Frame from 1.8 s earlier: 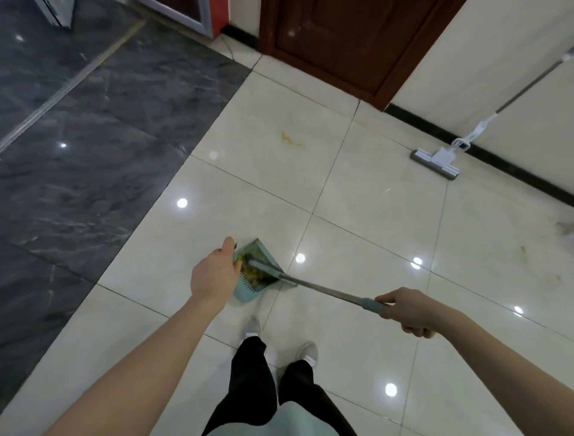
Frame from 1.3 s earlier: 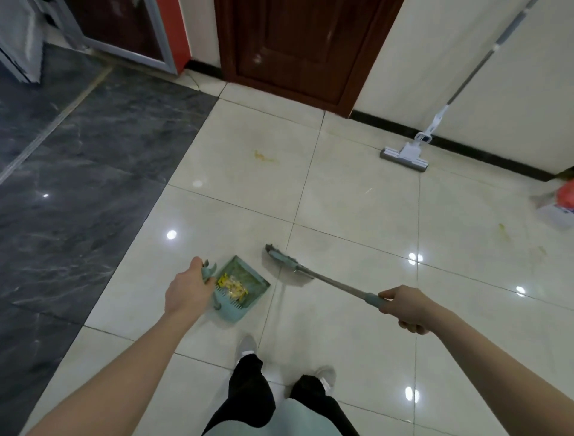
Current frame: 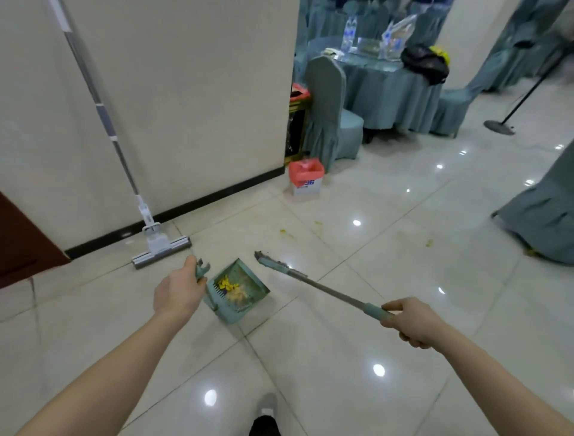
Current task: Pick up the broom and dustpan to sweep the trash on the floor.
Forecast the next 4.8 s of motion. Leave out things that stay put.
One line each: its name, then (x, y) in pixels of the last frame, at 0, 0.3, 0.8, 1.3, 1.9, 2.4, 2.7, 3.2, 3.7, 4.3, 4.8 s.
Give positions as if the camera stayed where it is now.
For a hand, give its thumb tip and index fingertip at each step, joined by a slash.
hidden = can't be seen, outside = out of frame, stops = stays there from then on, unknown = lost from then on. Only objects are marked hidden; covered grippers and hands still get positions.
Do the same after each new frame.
green long-handled dustpan: (238, 290) (274, 209) (323, 144) (339, 111) (343, 99) (351, 100) (348, 101) (347, 100) (349, 100) (349, 96) (348, 95)
green broom with yellow tip: (323, 288) (342, 212) (378, 150) (378, 116) (373, 102) (378, 111) (378, 112) (375, 112) (380, 108) stops
pile of yellow trash scraps: (232, 289) (270, 207) (320, 142) (337, 109) (346, 102) (354, 104) (351, 106) (351, 108) hidden hidden hidden
left hand: (203, 275)/(195, 273) (253, 194)/(247, 191) (308, 132)/(304, 128) (332, 106)/(328, 103) (336, 115)/(342, 104) (354, 116)/(353, 115) (349, 118)/(346, 117) (348, 119)/(348, 118) (349, 115)/(349, 116) (348, 112)/(348, 112) (347, 112)/(346, 111)
right hand: (387, 318)/(382, 307) (395, 235)/(392, 230) (416, 158)/(412, 157) (408, 121)/(404, 121) (396, 105)/(392, 107) (404, 114)/(399, 117) (401, 115)/(397, 119) (395, 117)/(393, 121) (405, 112)/(399, 115) stops

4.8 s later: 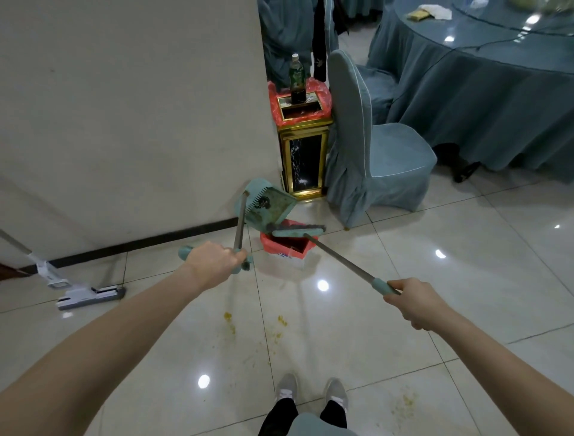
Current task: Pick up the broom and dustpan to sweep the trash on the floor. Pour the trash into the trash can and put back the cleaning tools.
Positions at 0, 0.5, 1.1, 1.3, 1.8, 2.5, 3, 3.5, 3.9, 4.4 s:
green long-handled dustpan: (264, 204) (178, 238) (45, 338) (48, 334) (71, 304) (97, 241) (96, 232) (100, 227) (90, 236) (227, 271)
green broom with yellow tip: (341, 259) (288, 259) (142, 291) (104, 294) (49, 282) (45, 197) (37, 175) (51, 171) (23, 171) (201, 247)
left hand: (228, 259)/(239, 248) (165, 283)/(161, 269) (22, 356)/(18, 355) (28, 350)/(26, 347) (56, 304)/(57, 301) (101, 230)/(104, 231) (112, 220)/(122, 214) (114, 211)/(117, 214) (100, 211)/(109, 204) outside
right hand: (392, 294)/(387, 289) (337, 282)/(332, 276) (173, 312)/(181, 295) (126, 309)/(130, 298) (64, 266)/(62, 278) (43, 184)/(54, 196) (37, 162)/(44, 173) (51, 152)/(60, 168) (27, 146)/(36, 162) outside

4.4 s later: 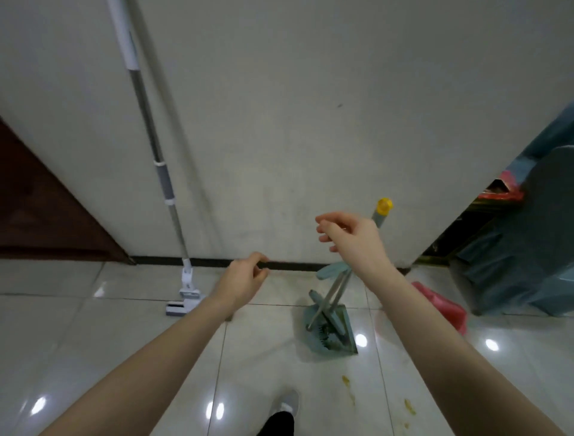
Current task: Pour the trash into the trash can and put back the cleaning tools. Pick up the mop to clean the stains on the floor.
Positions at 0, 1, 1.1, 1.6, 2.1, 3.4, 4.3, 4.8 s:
white and grey sponge mop: (165, 182) (130, 126) (128, 128) (34, 136) (34, 258) outside outside outside
left hand: (266, 270)/(266, 262) (175, 169)/(170, 166) (174, 173)/(167, 170) (95, 188)/(88, 182) (61, 291)/(73, 279) (43, 341)/(43, 351) outside outside
right hand: (325, 223)/(315, 221) (158, 120)/(159, 126) (170, 128)/(163, 130) (49, 122)/(52, 127) (71, 242)/(76, 249) (32, 341)/(22, 338) outside outside

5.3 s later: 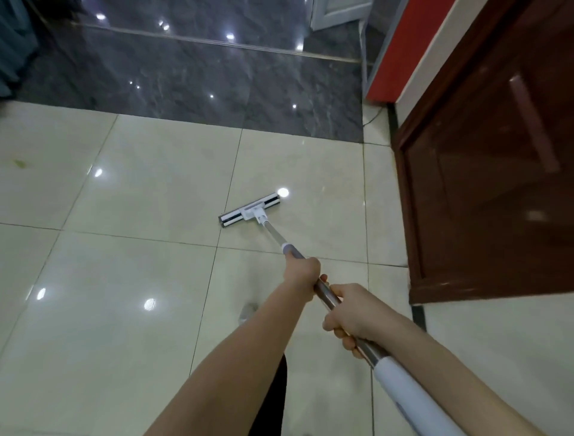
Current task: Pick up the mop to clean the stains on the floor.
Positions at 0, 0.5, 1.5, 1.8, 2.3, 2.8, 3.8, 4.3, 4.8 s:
white and grey sponge mop: (296, 255) (252, 133) (238, 31) (234, 7) outside (280, 4) outside outside outside
left hand: (313, 270)/(298, 253) (270, 152)/(257, 149) (252, 49)/(242, 52) (249, 24)/(234, 27) (305, 6)/(296, 16) (289, 19)/(275, 29) outside/(113, 6) outside outside
right hand: (329, 321)/(319, 298) (274, 155)/(266, 152) (268, 30)/(260, 35) outside/(258, 2) outside outside outside outside outside

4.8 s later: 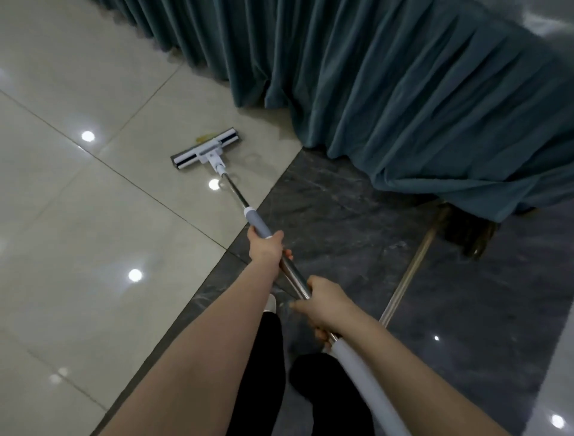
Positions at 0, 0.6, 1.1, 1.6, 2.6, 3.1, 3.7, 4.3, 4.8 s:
white and grey sponge mop: (259, 225) (375, 208) (269, 109) outside outside outside outside outside outside
left hand: (280, 236)/(258, 228) (384, 214)/(372, 215) (281, 124)/(280, 126) (120, 7)/(126, 13) outside outside outside outside outside
right hand: (293, 300)/(305, 298) (445, 259)/(456, 259) (325, 138)/(331, 139) outside outside outside outside outside outside

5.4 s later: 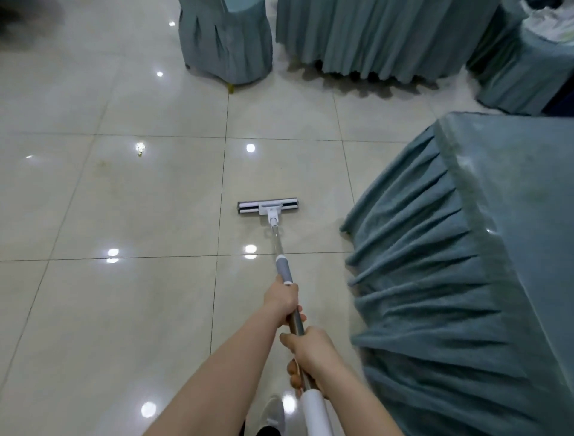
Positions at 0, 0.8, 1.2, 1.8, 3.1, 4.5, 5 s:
white and grey sponge mop: (283, 270) (240, 95) (203, 124) (73, 283) outside (22, 83) (37, 144)
left hand: (292, 287)/(293, 287) (254, 117)/(253, 117) (217, 145)/(221, 144) (105, 300)/(113, 289) outside/(9, 323) (44, 99)/(47, 99) (67, 156)/(68, 157)
right hand: (287, 340)/(289, 345) (235, 114)/(238, 116) (192, 155)/(195, 156) (48, 371)/(69, 359) outside (24, 110)/(26, 110) (66, 168)/(66, 169)

